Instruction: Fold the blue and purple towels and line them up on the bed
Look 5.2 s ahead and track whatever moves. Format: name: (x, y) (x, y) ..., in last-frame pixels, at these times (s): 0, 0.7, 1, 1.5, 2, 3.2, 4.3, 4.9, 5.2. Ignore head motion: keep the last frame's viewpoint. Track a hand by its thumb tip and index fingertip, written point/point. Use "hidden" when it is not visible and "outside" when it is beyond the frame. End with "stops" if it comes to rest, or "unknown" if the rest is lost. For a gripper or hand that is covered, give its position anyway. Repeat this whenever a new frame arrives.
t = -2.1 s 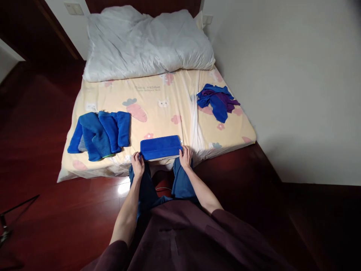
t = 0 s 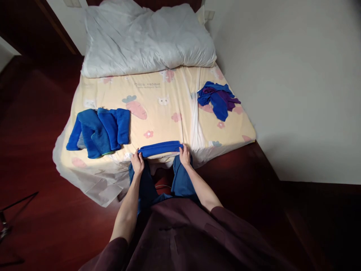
folded blue towel: (160, 148) (160, 149) (160, 149) (160, 149) (159, 148) (160, 148) (119, 140) (122, 141) (123, 141)
left hand: (140, 153)/(139, 148) (140, 153)/(138, 150) (140, 152)/(138, 150) (140, 150)/(137, 150) (150, 156)/(148, 148) (147, 148)/(145, 149) (105, 137)/(105, 136) (108, 138)/(108, 133) (112, 140)/(111, 135)
right hand: (181, 147)/(181, 144) (180, 145)/(180, 143) (179, 144)/(180, 142) (178, 142)/(180, 144) (170, 152)/(169, 143) (175, 148)/(169, 144) (117, 153)/(120, 145) (117, 151)/(120, 144) (121, 151)/(123, 147)

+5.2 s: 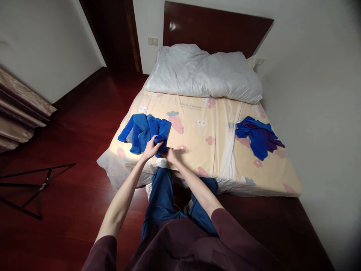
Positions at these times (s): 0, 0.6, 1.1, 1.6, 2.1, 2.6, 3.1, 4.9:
folded blue towel: (161, 145) (160, 144) (161, 137) stops
purple towel: (271, 139) (271, 139) (271, 139) (271, 139) (271, 139) (271, 139) (270, 129) (289, 232)
left hand: (162, 141)/(161, 138) (163, 137)/(158, 129) (172, 161)/(178, 157) (178, 160)/(181, 158) (202, 157)/(201, 156) (200, 160)/(200, 162) (201, 160)/(200, 162) (279, 249)/(283, 237)
right hand: (158, 152)/(160, 150) (159, 151)/(161, 145) (181, 158)/(185, 150) (235, 186)/(233, 186) (256, 166)/(255, 165) (262, 140)/(262, 138) (284, 133)/(283, 133) unknown

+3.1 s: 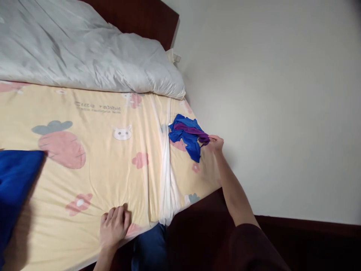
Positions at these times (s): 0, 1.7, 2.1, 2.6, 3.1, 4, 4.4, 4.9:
left hand: (126, 212)/(126, 214) outside outside unknown

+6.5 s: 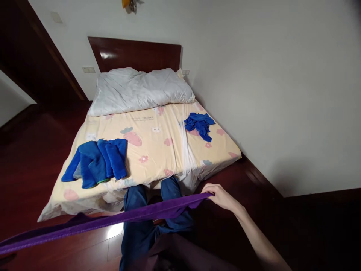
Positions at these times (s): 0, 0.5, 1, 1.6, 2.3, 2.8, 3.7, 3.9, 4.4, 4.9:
purple towel: (121, 217) (146, 191) (167, 178) (175, 175) (172, 146) (172, 154) (174, 154) (175, 154) (168, 154) (165, 154)
right hand: (206, 194)/(202, 197) (220, 160)/(217, 159) (242, 171)/(239, 170) (224, 143)/(223, 142) (213, 149)/(212, 149) (213, 160)/(210, 160) (183, 156)/(186, 151) (183, 157)/(186, 151) (183, 155)/(186, 150) (182, 154)/(186, 150)

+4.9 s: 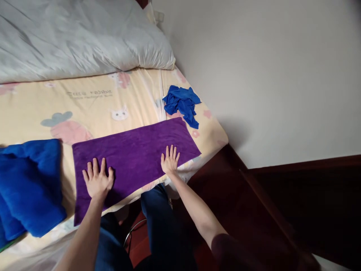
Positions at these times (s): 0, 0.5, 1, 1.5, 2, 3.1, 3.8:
purple towel: (138, 160) (134, 161) (134, 162) (130, 162) (131, 161) (134, 164) (145, 159)
left hand: (111, 169)/(104, 159) (111, 169)/(105, 158) (113, 168)/(106, 158) (112, 169)/(104, 156) (114, 168)/(106, 156) (115, 167)/(108, 156) (109, 183)/(101, 172)
right hand: (163, 154)/(168, 146) (160, 159)/(167, 149) (163, 149)/(166, 140) (162, 143)/(163, 135) (157, 134)/(158, 127) (186, 118)/(189, 115) (178, 126)/(179, 121)

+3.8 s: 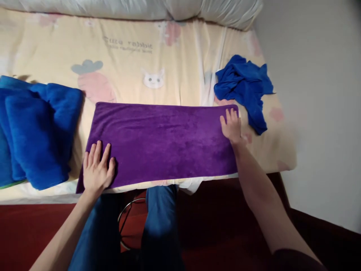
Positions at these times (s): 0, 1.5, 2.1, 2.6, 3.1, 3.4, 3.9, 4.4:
left hand: (117, 159)/(113, 142) (131, 186)/(139, 180) (145, 189)/(151, 183) (184, 186)/(186, 182) (150, 186)/(155, 182) (150, 160)/(155, 157) (172, 115)/(175, 114) (176, 108)/(172, 104)
right hand: (223, 117)/(228, 110) (244, 169)/(247, 173) (198, 181)/(199, 166) (179, 210)/(176, 198) (181, 187)/(186, 179) (176, 187)/(179, 179) (175, 182)/(174, 177) (172, 179)/(173, 174)

